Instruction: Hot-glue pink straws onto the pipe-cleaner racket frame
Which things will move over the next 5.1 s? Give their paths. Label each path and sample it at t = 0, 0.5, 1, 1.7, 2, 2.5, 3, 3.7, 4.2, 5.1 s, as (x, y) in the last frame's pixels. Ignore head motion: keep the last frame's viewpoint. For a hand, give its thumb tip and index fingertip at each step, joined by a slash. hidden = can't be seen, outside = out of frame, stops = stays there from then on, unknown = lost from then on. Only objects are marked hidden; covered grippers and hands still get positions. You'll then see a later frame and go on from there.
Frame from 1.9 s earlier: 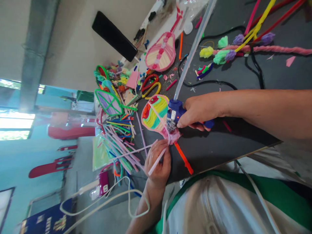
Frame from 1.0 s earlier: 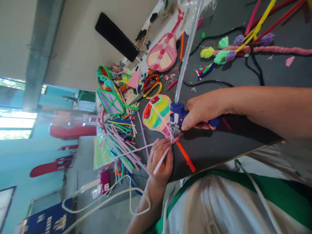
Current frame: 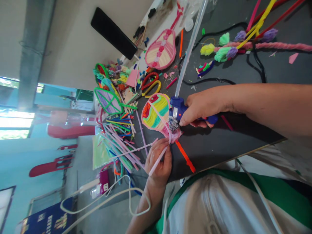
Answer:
rainbow pipe-cleaner racket: (159, 116) (159, 116) (159, 116) (159, 116) (159, 116) (159, 116) (159, 115) (158, 118) (155, 120) (153, 121)
blue hot glue gun: (179, 109) (179, 112) (179, 111) (179, 104) (181, 96) (181, 96) (180, 95) hidden (174, 89) (151, 120)
left hand: (168, 149)/(169, 144) (168, 149)/(170, 144) (168, 149)/(170, 144) (169, 149)/(171, 145) (171, 149)/(174, 144) (172, 149)/(175, 145) (172, 150)/(177, 144) (175, 150)/(179, 143) stops
right hand: (180, 127)/(193, 127) (182, 130)/(196, 128) (183, 125)/(197, 127) (182, 118)/(196, 122) (181, 110)/(194, 117) (180, 113)/(192, 118) (180, 111)/(190, 119) (173, 91)/(182, 101) (199, 89)/(203, 76) (190, 130)/(175, 134)

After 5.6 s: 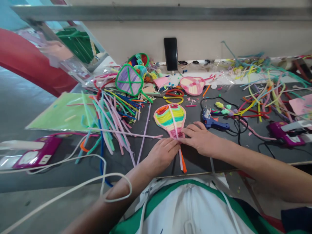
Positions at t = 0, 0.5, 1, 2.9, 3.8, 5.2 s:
rainbow pipe-cleaner racket: (172, 120) (172, 121) (173, 121) (173, 122) (176, 124) (176, 126)
left hand: (176, 151)/(180, 146) (172, 146)/(177, 143) (174, 147)/(178, 143) (158, 110)/(158, 110) (164, 106)/(162, 101) (176, 117)/(169, 105)
right hand: (190, 141)/(178, 140) (190, 141)/(177, 141) (194, 135)/(181, 134) (190, 123)/(180, 110) (184, 113)/(181, 107) (182, 116)/(181, 109)

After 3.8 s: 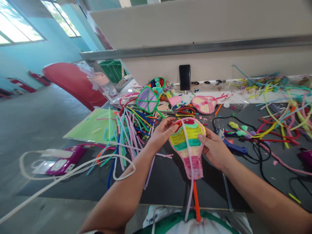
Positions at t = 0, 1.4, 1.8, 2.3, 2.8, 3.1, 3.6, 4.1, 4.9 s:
rainbow pipe-cleaner racket: (189, 144) (189, 147) (182, 146) (177, 143) (177, 142) (183, 131) (191, 132) (194, 167) (196, 173)
left hand: (178, 126)/(176, 120) (189, 137)/(182, 123) (177, 125)/(174, 128) (172, 124)/(169, 127) (171, 124)/(166, 129) (169, 123)/(171, 125) (171, 147)/(174, 141) (202, 150)/(195, 139) (204, 146)/(195, 149)
right hand: (197, 135)/(195, 128) (196, 138)/(194, 129) (188, 145)/(187, 138) (180, 170)/(184, 152) (186, 165)/(186, 147) (214, 123)/(202, 128) (218, 124)/(218, 128) (202, 141)/(203, 143) (204, 142)/(205, 143)

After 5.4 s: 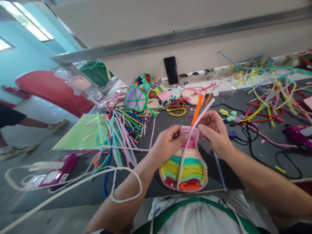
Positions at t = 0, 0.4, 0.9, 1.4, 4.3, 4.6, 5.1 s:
rainbow pipe-cleaner racket: (184, 164) (184, 167) (184, 170) (184, 172) (125, 159) (146, 151) (149, 149)
scissors with red and yellow handles: (173, 109) (173, 109) (173, 109) (173, 109) (179, 151) (184, 129) (185, 123)
left hand: (190, 135)/(186, 138) (192, 139)/(191, 136) (193, 138)/(191, 137) (192, 138)/(190, 139) (119, 114)/(128, 113) (135, 119)/(137, 118) (143, 119)/(145, 117)
right hand: (198, 127)/(202, 121) (194, 127)/(199, 131) (191, 128)/(196, 132) (189, 129)/(194, 133) (178, 159)/(173, 149) (186, 137)/(179, 127) (192, 131)/(185, 121)

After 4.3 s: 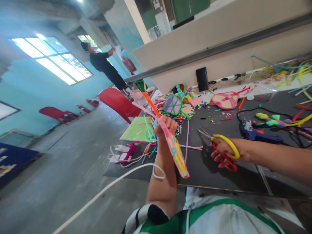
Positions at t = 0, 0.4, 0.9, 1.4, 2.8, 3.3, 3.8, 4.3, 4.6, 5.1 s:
rainbow pipe-cleaner racket: (174, 148) (192, 142) (194, 142) (195, 143) (197, 151) (194, 142) (197, 147) (206, 155) (206, 158) (206, 152)
scissors with red and yellow handles: (219, 147) (225, 126) (223, 122) hidden (221, 121) (213, 123) (217, 133) stops
left hand: (171, 114)/(176, 114) (185, 117)/(184, 117) (190, 117)/(189, 117) (193, 120)/(192, 119) (198, 125)/(195, 122) (190, 119)/(188, 117) (195, 122)/(193, 119) (204, 124)/(201, 126) (206, 124)/(203, 128) (202, 121)/(201, 124)
right hand: (219, 153)/(212, 145) (227, 134)/(219, 125) (230, 130)/(223, 121) unknown

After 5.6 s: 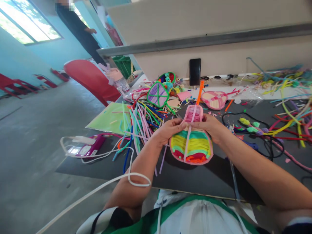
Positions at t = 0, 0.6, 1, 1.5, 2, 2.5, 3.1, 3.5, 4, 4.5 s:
rainbow pipe-cleaner racket: (192, 138) (195, 135) (195, 134) (197, 128) (195, 118) (191, 117) (183, 98) (174, 107) (175, 112) (172, 119)
scissors with red and yellow handles: (195, 143) (195, 143) (195, 143) (195, 143) (195, 143) (195, 143) (195, 143) (195, 143) (195, 143) (190, 140)
left hand: (188, 126)/(189, 125) (192, 139)/(192, 132) (194, 139)/(192, 132) (190, 133)/(193, 122) (192, 130)/(189, 122) (188, 127)/(187, 118) (154, 105)/(172, 109) (145, 106)/(161, 99) (154, 104)/(166, 99) (157, 105)/(167, 104)
right hand: (188, 126)/(188, 122) (191, 122)/(192, 118) (191, 122)/(192, 118) (199, 115)/(198, 111) (204, 110)/(204, 104) (205, 108)/(208, 95) (209, 112)/(208, 111) (190, 122)/(190, 127) (182, 132)/(182, 132) (193, 131)/(192, 130)

